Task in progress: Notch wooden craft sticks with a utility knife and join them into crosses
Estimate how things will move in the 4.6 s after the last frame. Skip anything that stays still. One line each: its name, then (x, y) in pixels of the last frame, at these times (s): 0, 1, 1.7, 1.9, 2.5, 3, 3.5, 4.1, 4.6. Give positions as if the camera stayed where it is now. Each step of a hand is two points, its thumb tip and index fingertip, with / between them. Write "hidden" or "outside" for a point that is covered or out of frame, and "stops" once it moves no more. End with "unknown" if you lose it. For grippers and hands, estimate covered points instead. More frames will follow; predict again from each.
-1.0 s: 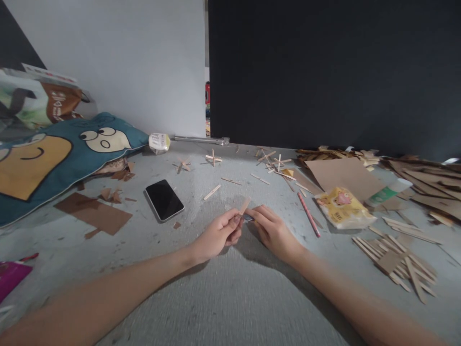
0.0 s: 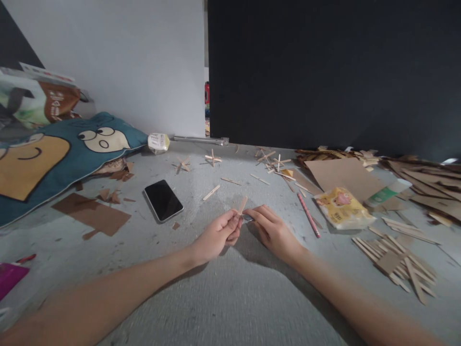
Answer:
yellow utility knife: (249, 218) (249, 219) (247, 214) (248, 215) (246, 215) (246, 215) (250, 213) (238, 233) (180, 250)
wooden craft stick: (241, 210) (241, 212) (239, 210) (240, 210) (238, 210) (239, 211) (231, 204) (238, 206) (240, 209)
left hand: (243, 214)/(239, 228) (244, 215)/(240, 228) (241, 214)/(239, 226) (242, 215)/(240, 227) (242, 213)/(237, 226) (243, 214)/(241, 227) (232, 208)/(234, 220) (241, 219)/(238, 221) (240, 217)/(239, 221)
right hand: (254, 221)/(239, 212) (252, 221)/(236, 211) (251, 220)/(236, 210) (250, 221)/(236, 210) (251, 220)/(236, 210) (252, 220)/(236, 209) (255, 217)/(240, 208) (240, 234)/(228, 231) (130, 316)/(120, 314)

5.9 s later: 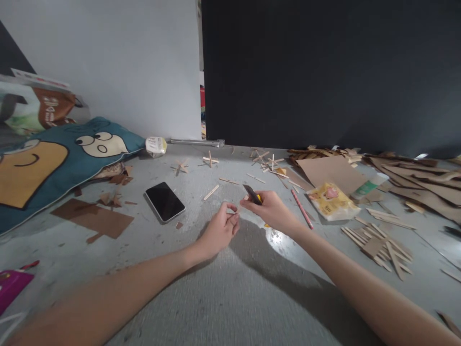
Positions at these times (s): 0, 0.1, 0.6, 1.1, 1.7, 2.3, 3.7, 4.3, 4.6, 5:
yellow utility knife: (256, 202) (256, 202) (255, 206) (251, 205) (244, 209) (243, 210) (246, 215) (246, 213) (246, 214) (245, 201)
wooden craft stick: (240, 208) (240, 208) (240, 209) (233, 200) (235, 200) (237, 204) (240, 211) (242, 208) (242, 208) (226, 196)
left hand: (240, 213)/(237, 215) (239, 213)/(237, 215) (241, 215)/(236, 212) (237, 206)/(234, 217) (237, 206)/(235, 220) (236, 207)/(236, 221) (243, 211)/(245, 221) (242, 210)/(245, 220) (244, 212)/(242, 224) (228, 199)/(229, 211)
right hand: (240, 201)/(251, 211) (239, 202)/(247, 211) (238, 213)/(240, 220) (247, 207)/(241, 203) (246, 213)/(237, 205) (247, 214)/(237, 207) (249, 217)/(236, 211) (249, 217)/(235, 208) (249, 217)/(235, 209) (247, 206)/(241, 201)

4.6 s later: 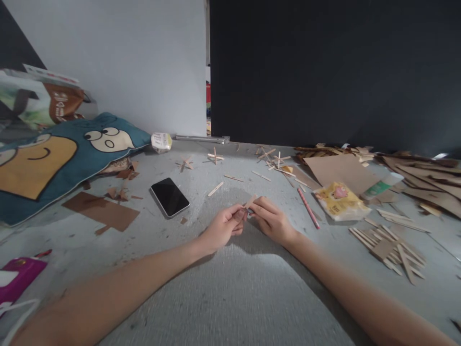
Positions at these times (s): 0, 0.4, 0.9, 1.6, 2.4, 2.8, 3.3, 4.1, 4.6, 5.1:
yellow utility knife: (251, 211) (248, 199) (277, 203) stops
wooden craft stick: (246, 205) (230, 193) (229, 192) (238, 198) (239, 197) (239, 197) (229, 202) (227, 203) (227, 203) hidden
wooden craft stick: (215, 188) (215, 188) (214, 189) (255, 187) (246, 186) (245, 186) (257, 181) (269, 177) (290, 177) (281, 171)
wooden craft stick: (234, 178) (234, 178) (234, 178) (234, 178) (234, 178) (234, 178) (234, 178) (242, 177) (227, 176) (212, 174)
left hand: (248, 209)/(246, 221) (232, 195)/(233, 208) (233, 196)/(233, 200) (240, 202)/(244, 207) (241, 203)/(244, 207) (242, 203)/(244, 208) (227, 204)/(220, 209) (234, 182)/(236, 181) (226, 181)/(228, 180) (256, 174)/(257, 175)
right hand: (253, 214)/(240, 206) (251, 203)/(245, 198) (222, 190)/(219, 185) (257, 189)/(252, 189) (250, 193)/(247, 192) (250, 194)/(246, 193) (258, 186)/(256, 187) (267, 182)/(264, 185) (284, 181)/(278, 183) (276, 180)/(271, 181)

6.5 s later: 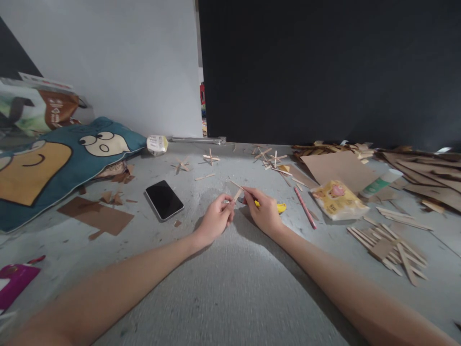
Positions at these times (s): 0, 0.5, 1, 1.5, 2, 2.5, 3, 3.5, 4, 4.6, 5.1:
wooden craft stick: (239, 187) (234, 195) (232, 194) (230, 196) (230, 199) (229, 195) (227, 196) (221, 194) (223, 194) stops
wooden craft stick: (236, 197) (236, 196) (236, 194) (234, 196) (233, 196) (229, 192) (225, 193) (220, 191) (224, 193) stops
left hand: (238, 201)/(235, 206) (235, 198)/(231, 205) (235, 198)/(228, 191) (234, 197)/(227, 195) (233, 197)/(226, 191) (233, 197)/(222, 196) (231, 198)/(221, 198) (219, 193)/(218, 192) (223, 196)/(224, 192) stops
right hand: (245, 193)/(239, 192) (240, 202)/(235, 203) (242, 202)/(234, 201) (240, 205)/(232, 203) (240, 207)/(231, 204) (234, 208)/(228, 206) (236, 204)/(233, 205) (245, 190)/(242, 188) (242, 192)/(241, 195) stops

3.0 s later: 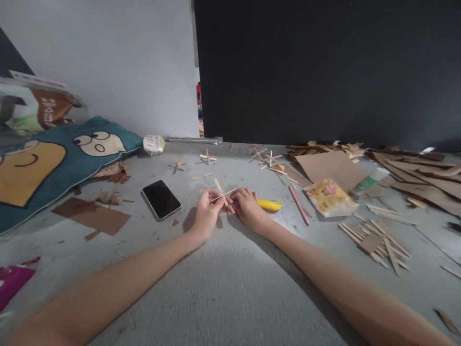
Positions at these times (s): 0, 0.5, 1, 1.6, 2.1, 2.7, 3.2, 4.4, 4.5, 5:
wooden craft stick: hidden (234, 182) (232, 188) stops
left hand: (227, 197)/(218, 197) (216, 192)/(215, 192) (220, 195)/(221, 191) (220, 196)/(222, 190) (221, 197)/(222, 190) (220, 196)/(222, 190) (220, 196)/(223, 190) (226, 200)/(228, 195) (226, 200)/(227, 196) (228, 202)/(226, 199)
right hand: (233, 203)/(230, 204) (241, 189)/(239, 187) (239, 191)/(237, 194) (240, 192)/(237, 194) (241, 191)/(239, 196) (242, 191)/(241, 190) (239, 194)/(234, 190) (239, 196)/(236, 196) stops

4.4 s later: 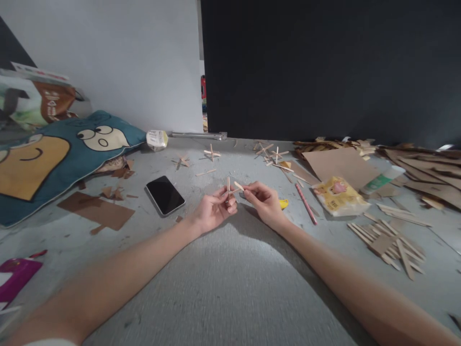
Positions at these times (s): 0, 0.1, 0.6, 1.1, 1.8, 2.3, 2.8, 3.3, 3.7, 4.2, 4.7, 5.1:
wooden craft stick: (241, 187) (240, 189) (239, 188) (237, 186) (237, 186) (241, 188) (235, 195) (239, 191) (237, 193) (236, 196) (246, 200) (246, 202)
wooden craft stick: (229, 191) (229, 191) (230, 192) (229, 192) (230, 191) (233, 195) (235, 195) (238, 192) (237, 193) (236, 196) (246, 200) (246, 202)
wooden craft stick: (229, 188) (229, 188) (229, 190) (229, 190) (230, 188) (231, 192) (233, 193) (237, 190) (237, 192) (236, 194) (246, 200) (246, 202)
left hand: (231, 196)/(233, 192) (231, 197)/(232, 192) (232, 198)/(231, 196) (232, 204)/(231, 195) (232, 201)/(231, 196) (236, 209)/(239, 195) (237, 212)/(240, 198) (244, 200)/(240, 186) (234, 201)/(232, 176) (235, 203)/(239, 178) (239, 192)/(236, 192) (240, 195)/(233, 198)

